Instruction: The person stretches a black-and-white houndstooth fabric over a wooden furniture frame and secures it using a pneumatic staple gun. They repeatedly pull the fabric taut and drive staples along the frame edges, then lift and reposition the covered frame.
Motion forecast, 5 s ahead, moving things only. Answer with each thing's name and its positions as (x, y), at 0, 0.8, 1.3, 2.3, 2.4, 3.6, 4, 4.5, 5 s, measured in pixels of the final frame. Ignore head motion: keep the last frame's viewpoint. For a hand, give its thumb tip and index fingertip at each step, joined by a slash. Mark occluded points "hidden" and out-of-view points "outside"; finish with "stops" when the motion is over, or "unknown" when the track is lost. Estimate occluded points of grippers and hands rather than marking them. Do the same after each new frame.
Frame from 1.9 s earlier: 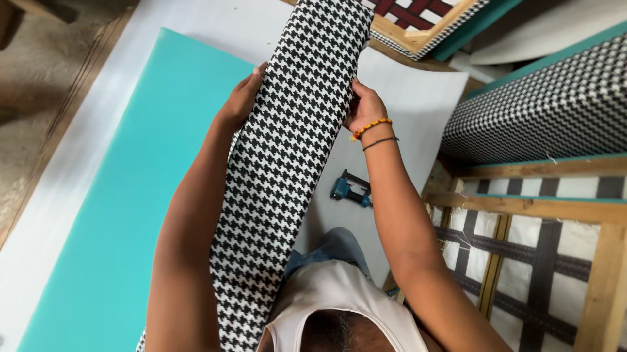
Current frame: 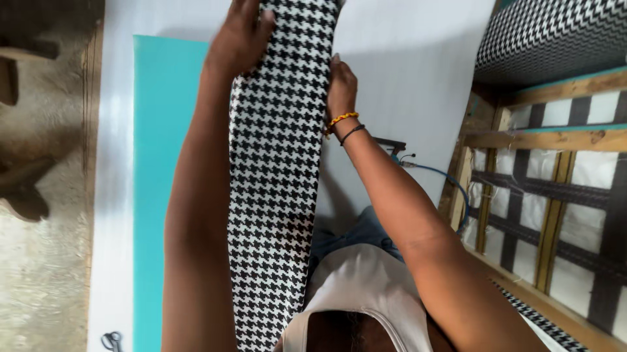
blue pneumatic staple gun: (392, 152) (392, 152) (392, 152) (361, 145) (358, 127) (317, 136) (336, 129) (379, 161) (370, 159)
black-and-white houndstooth fabric: (276, 166) (274, 177) (260, 176) (272, 146) (269, 149) (270, 168) (269, 166) (264, 183) (275, 200)
left hand: (271, 9)/outside (320, 59)/(309, 20) (290, 78)/(310, 48) (296, 93)/(301, 60) (293, 93)/(301, 57) (284, 101)/(292, 46) (286, 102)/(294, 43) (310, 92)/(304, 42) (233, 65)/(228, 53)
right hand: (336, 49)/(326, 69) (318, 66)/(298, 74) (304, 86)/(292, 90) (363, 152)/(369, 146) (363, 137)/(363, 130) (331, 140)/(329, 129) (361, 134)/(360, 117) (352, 153)/(352, 149) (324, 110)/(320, 115)

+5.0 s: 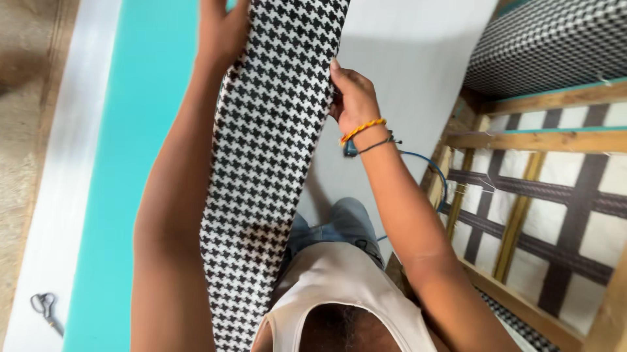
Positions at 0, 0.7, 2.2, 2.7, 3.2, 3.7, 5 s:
blue pneumatic staple gun: (350, 149) (350, 149) (350, 149) (350, 149) (350, 149) (358, 152) (321, 100)
black-and-white houndstooth fabric: (266, 152) (275, 153) (253, 152) (256, 165) (254, 149) (271, 139) (273, 163)
left hand: outside (242, 10)/outside outside (307, 49)/(298, 10) (308, 71)/(315, 36) (294, 88)/(303, 47) (301, 93)/(306, 35)
right hand: (334, 61)/(328, 68) (353, 37)/(337, 59) (331, 48)/(311, 67) (321, 61)/(295, 65) (296, 75)/(283, 76) (363, 144)/(367, 143) (323, 121)/(325, 117)

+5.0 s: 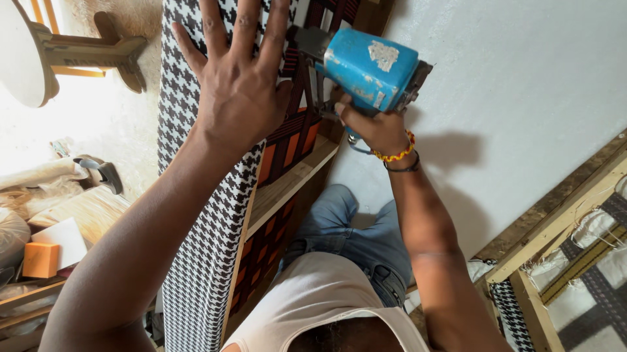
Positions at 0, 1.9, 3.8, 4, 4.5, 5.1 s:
blue pneumatic staple gun: (364, 70) (419, 170) (419, 170) (419, 170) (419, 170) (424, 167)
black-and-white houndstooth fabric: (216, 186) (236, 164) (256, 186) (247, 199) (230, 205) (204, 195)
left hand: (288, 82)/outside (349, 12)/outside (244, 39)/(249, 5) (255, 83)/(251, 37) (284, 117)/(297, 85) (266, 139)/(266, 92)
right hand: (341, 111)/(345, 105) (317, 103)/(317, 103) (341, 76)/(329, 99) (334, 84)/(318, 90) (311, 95)/(297, 93) (417, 165)/(421, 158)

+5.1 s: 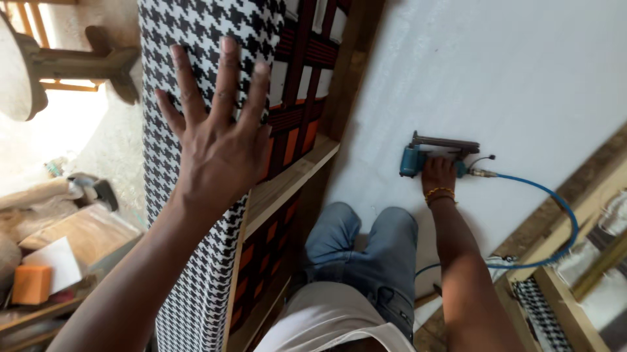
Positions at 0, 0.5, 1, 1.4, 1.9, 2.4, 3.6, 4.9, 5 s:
blue pneumatic staple gun: (433, 158) (399, 129) (346, 98) (342, 133) (339, 146) (328, 167) (422, 189) stops
black-and-white houndstooth fabric: (194, 191) (200, 206) (197, 216) (198, 221) (198, 229) (196, 229) (200, 202) (276, 191) (268, 198)
left hand: (262, 125)/(260, 70) (261, 132)/(249, 64) (263, 135)/(254, 62) (250, 131)/(252, 63) (262, 135)/(252, 59) (248, 134)/(253, 60) (299, 80)/(285, 11) (296, 35)/outside (192, 32)/outside
right hand: (426, 159)/(429, 151) (396, 152)/(402, 135) (329, 132)/(329, 121) (324, 155)/(320, 135) (330, 166)/(328, 152) (327, 180)/(333, 158) (294, 171)/(294, 162) (324, 78)/(332, 113) (321, 86)/(307, 94)

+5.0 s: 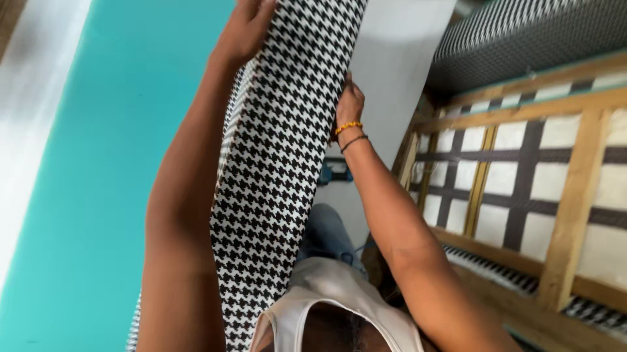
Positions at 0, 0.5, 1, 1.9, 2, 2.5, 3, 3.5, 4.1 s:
blue pneumatic staple gun: (334, 173) (334, 173) (334, 173) (334, 173) (334, 173) (339, 169) (321, 167) (330, 118) (316, 141)
black-and-white houndstooth fabric: (276, 156) (266, 167) (271, 170) (263, 170) (257, 166) (278, 145) (283, 150) (274, 151) (270, 158)
left hand: (283, 5)/outside (280, 38)/(275, 5) (315, 33)/(306, 15) (322, 94)/(322, 62) (313, 102)/(321, 75) (297, 111)/(306, 85) (294, 112)/(303, 73) (293, 109)/(309, 68) (287, 109)/(311, 65)
right hand: (351, 59)/(331, 67) (346, 68)/(325, 80) (340, 70)/(320, 82) (316, 82)/(295, 76) (306, 89)/(290, 78) (332, 179)/(336, 168) (326, 178)/(328, 173) (323, 135)/(327, 120) (311, 152)/(316, 145)

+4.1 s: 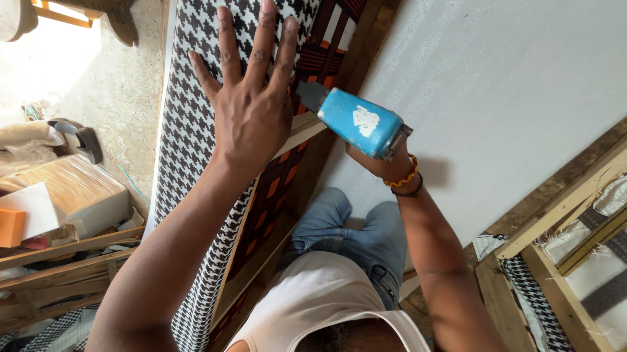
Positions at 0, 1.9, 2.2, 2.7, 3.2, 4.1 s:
blue pneumatic staple gun: (357, 122) (393, 194) stops
black-and-white houndstooth fabric: (201, 166) (234, 169) (253, 156) (228, 164) (218, 175) (225, 177)
left hand: (276, 88)/(291, 23) (364, 63)/(346, 1) (384, 58)/outside (246, 0)/outside (201, 26)/outside (223, 22)/outside
right hand: (346, 135)/(350, 129) (320, 138)/(321, 126) (344, 140)/(337, 128) (327, 101)/(321, 109) (292, 65)/(290, 83) (309, 90)/(305, 98)

